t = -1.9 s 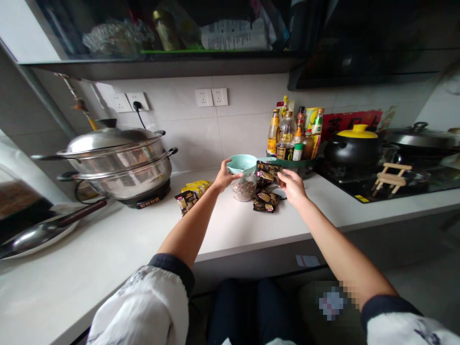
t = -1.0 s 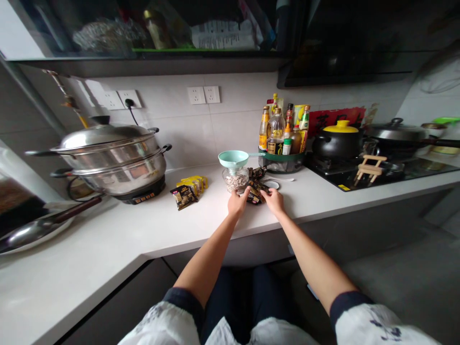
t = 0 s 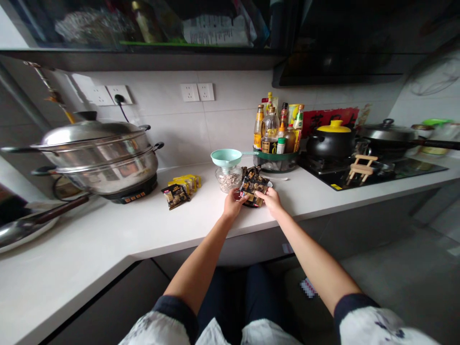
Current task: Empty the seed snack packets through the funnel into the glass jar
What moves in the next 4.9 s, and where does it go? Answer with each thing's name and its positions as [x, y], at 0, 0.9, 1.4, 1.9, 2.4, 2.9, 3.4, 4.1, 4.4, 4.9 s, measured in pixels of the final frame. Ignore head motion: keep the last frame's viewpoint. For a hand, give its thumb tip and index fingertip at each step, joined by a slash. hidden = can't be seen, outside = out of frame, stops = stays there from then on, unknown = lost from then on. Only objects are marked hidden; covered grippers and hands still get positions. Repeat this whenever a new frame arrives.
stack of black snack packets: [252, 194] [290, 185] [298, 186] [303, 185] [300, 192] stops
black seed snack packet: [175, 196] [175, 196] [175, 196] [175, 196] [175, 196] [177, 197] [181, 198] [187, 198] [201, 187] [225, 161]
left hand: [248, 196]/[241, 190] [278, 192]/[273, 184] [279, 193]/[277, 187] [265, 196]/[263, 189] [216, 202]/[217, 196] [167, 202]/[165, 201] [176, 202]/[176, 204] [188, 202]/[183, 200] [202, 191]/[197, 190] [228, 168]/[219, 165]
right hand: [255, 192]/[257, 188] [292, 186]/[295, 184] [301, 184]/[310, 184] [288, 185]/[290, 179] [231, 195]/[228, 192] [195, 201]/[192, 197] [191, 204]/[191, 197] [202, 202]/[197, 194] [217, 198]/[206, 186] [233, 171]/[228, 160]

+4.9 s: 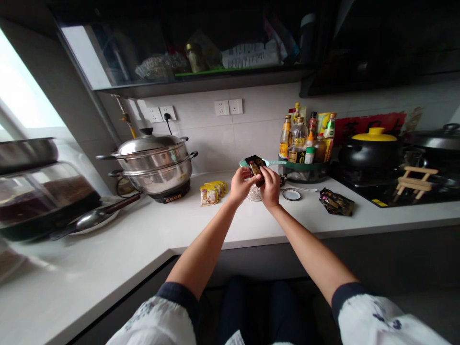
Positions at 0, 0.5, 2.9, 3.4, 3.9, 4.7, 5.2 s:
black seed snack packet: [255, 169] [272, 151] [261, 146] stops
left hand: [259, 176]/[250, 172] [248, 172]/[241, 159] [254, 172]/[244, 165] stops
right hand: [263, 178]/[259, 167] [269, 160]/[271, 156] [260, 147]/[263, 143] [258, 147]/[261, 144] [260, 151]/[264, 148] [261, 147]/[263, 145] [257, 155]/[261, 149]

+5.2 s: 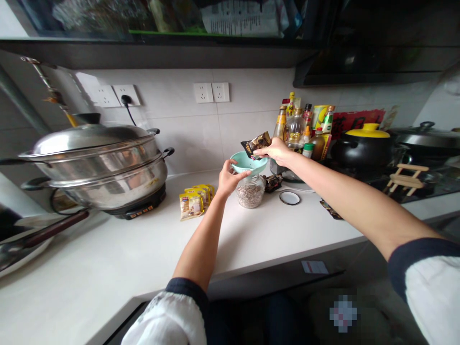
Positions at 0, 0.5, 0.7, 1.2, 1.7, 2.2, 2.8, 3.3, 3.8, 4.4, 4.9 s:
black seed snack packet: [256, 145] [257, 144] [257, 144] [251, 145] [255, 148] [260, 152] [260, 154] [257, 151] [247, 152] [250, 155] [251, 156]
left hand: [249, 173]/[236, 165] [250, 173]/[237, 165] [249, 174]/[237, 165] [250, 173]/[236, 165] [250, 174]/[238, 165] [251, 177]/[239, 167] [240, 171]/[233, 158] [244, 147]/[245, 149] [240, 141]/[243, 143] [242, 142]/[246, 146] [248, 147]/[252, 146]
right hand: [253, 153]/[257, 146] [250, 150]/[256, 145] [250, 150]/[258, 148] [248, 153]/[252, 147] [250, 150]/[255, 148] [256, 151]/[261, 147] [260, 151]/[260, 147] [260, 147]/[257, 147] unknown

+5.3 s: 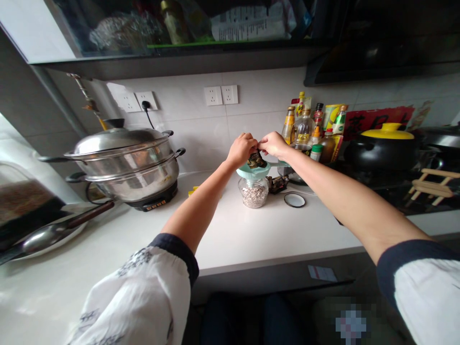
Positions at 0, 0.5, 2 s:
black seed snack packet: [256, 158] [256, 157] [260, 143]
left hand: [256, 148]/[256, 151] [254, 150]/[254, 151] [253, 134]/[254, 137]
right hand: [257, 148]/[258, 151] [255, 148]/[255, 149] [263, 137]/[258, 146]

